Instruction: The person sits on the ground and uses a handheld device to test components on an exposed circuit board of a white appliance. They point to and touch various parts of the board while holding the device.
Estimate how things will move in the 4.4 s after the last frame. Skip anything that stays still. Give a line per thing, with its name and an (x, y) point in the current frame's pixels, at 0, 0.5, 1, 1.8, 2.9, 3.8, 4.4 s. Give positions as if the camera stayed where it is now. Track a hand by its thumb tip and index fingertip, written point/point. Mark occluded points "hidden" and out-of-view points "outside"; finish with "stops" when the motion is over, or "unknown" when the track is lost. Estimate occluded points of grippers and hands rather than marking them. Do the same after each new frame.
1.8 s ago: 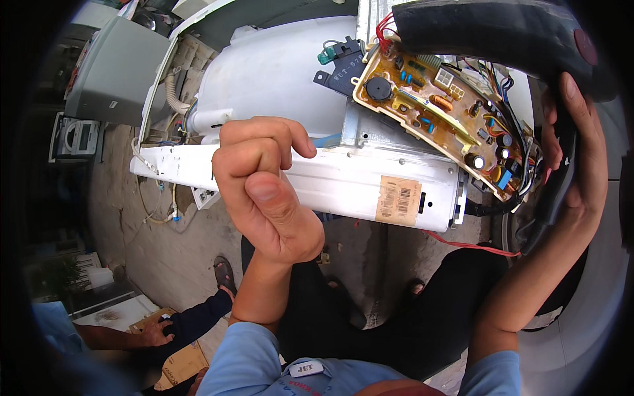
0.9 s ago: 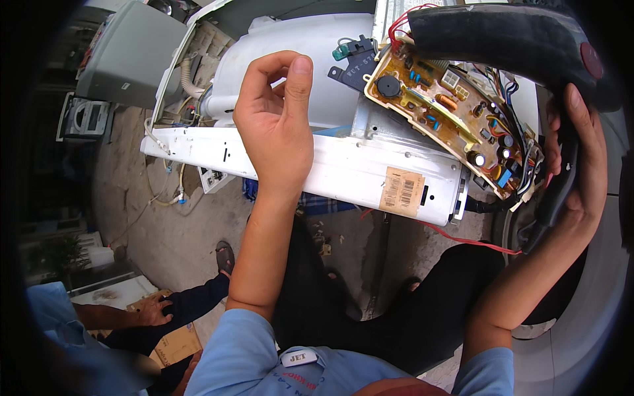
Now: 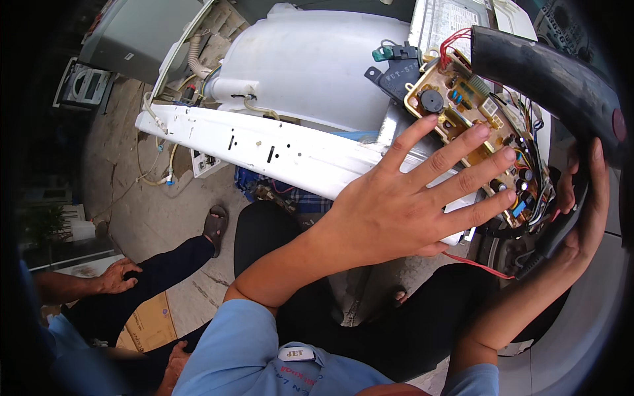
black hair dryer with red cord: (575, 94) (598, 128) (590, 108) (579, 105) stops
left hand: (441, 257)/(504, 198) (443, 238)/(504, 191) (437, 254)/(505, 208) (466, 226)/(505, 200) (468, 223)/(505, 200) (448, 238)/(504, 210) (466, 226)/(500, 203)
right hand: (597, 135)/(577, 160) (594, 153)/(578, 136) (602, 139)/(584, 163) (596, 142)/(581, 163) (585, 157)/(570, 178) (600, 139)/(584, 163) (594, 139)/(581, 164)

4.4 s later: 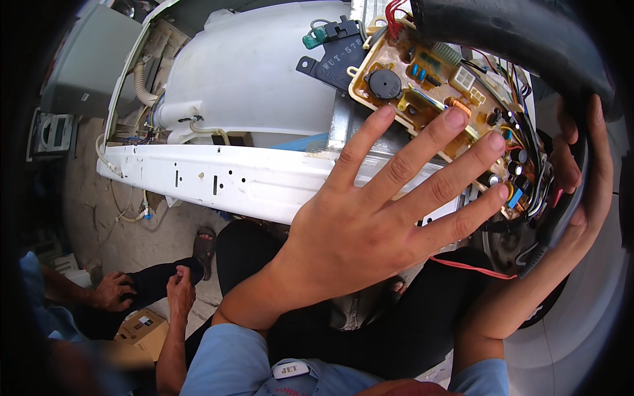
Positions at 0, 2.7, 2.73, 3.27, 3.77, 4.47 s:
left hand: (440, 225)/(479, 191) (440, 120)/(405, 54) (441, 117)/(407, 52) (465, 83)/(397, 40) (334, 55)/(335, 17) (273, 28)/(276, 36)

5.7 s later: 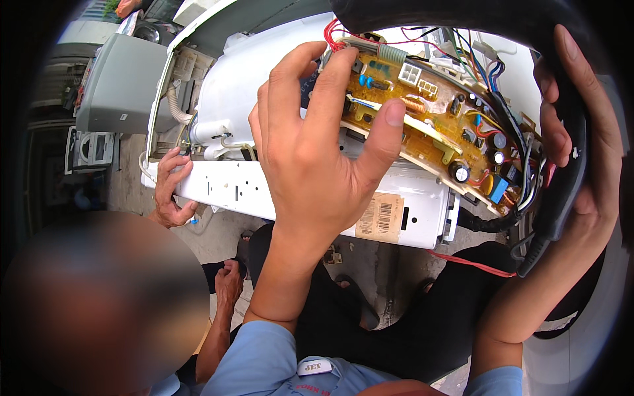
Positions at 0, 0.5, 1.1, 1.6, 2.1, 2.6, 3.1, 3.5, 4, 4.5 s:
black hair dryer with red cord: (525, 14) (520, 9) (521, 14) (517, 17) (515, 18) (515, 18) (514, 19) (524, 21) (546, 5) hidden
left hand: (389, 103)/(352, 56) (385, 106)/(349, 62) (368, 102)/(342, 68) (383, 105)/(350, 59) (387, 108)/(350, 62) (380, 106)/(349, 53) (354, 105)/(350, 61) (253, 115)/(239, 86) (291, 125)/(280, 150) (346, 135)/(284, 68)
right hand: (553, 45)/(543, 66) (553, 41)/(546, 61) (556, 47)/(547, 61) (552, 45)/(541, 57) (553, 46)/(541, 68) (553, 53)/(547, 82) (553, 56)/(546, 78) (575, 50)/(551, 75) unknown

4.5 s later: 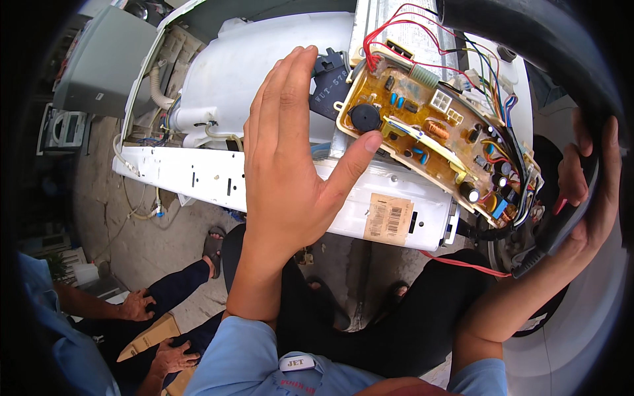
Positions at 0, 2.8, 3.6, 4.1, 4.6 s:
black hair dryer with red cord: (570, 61) (553, 89) (596, 93) (552, 29) (559, 103)
left hand: (361, 135)/(311, 57) (405, 132)/(328, 62) (365, 135)/(282, 61) (392, 134)/(298, 50) (405, 136)/(310, 62)
right hand: (614, 147)/(576, 96) (606, 131)/(583, 123) unknown

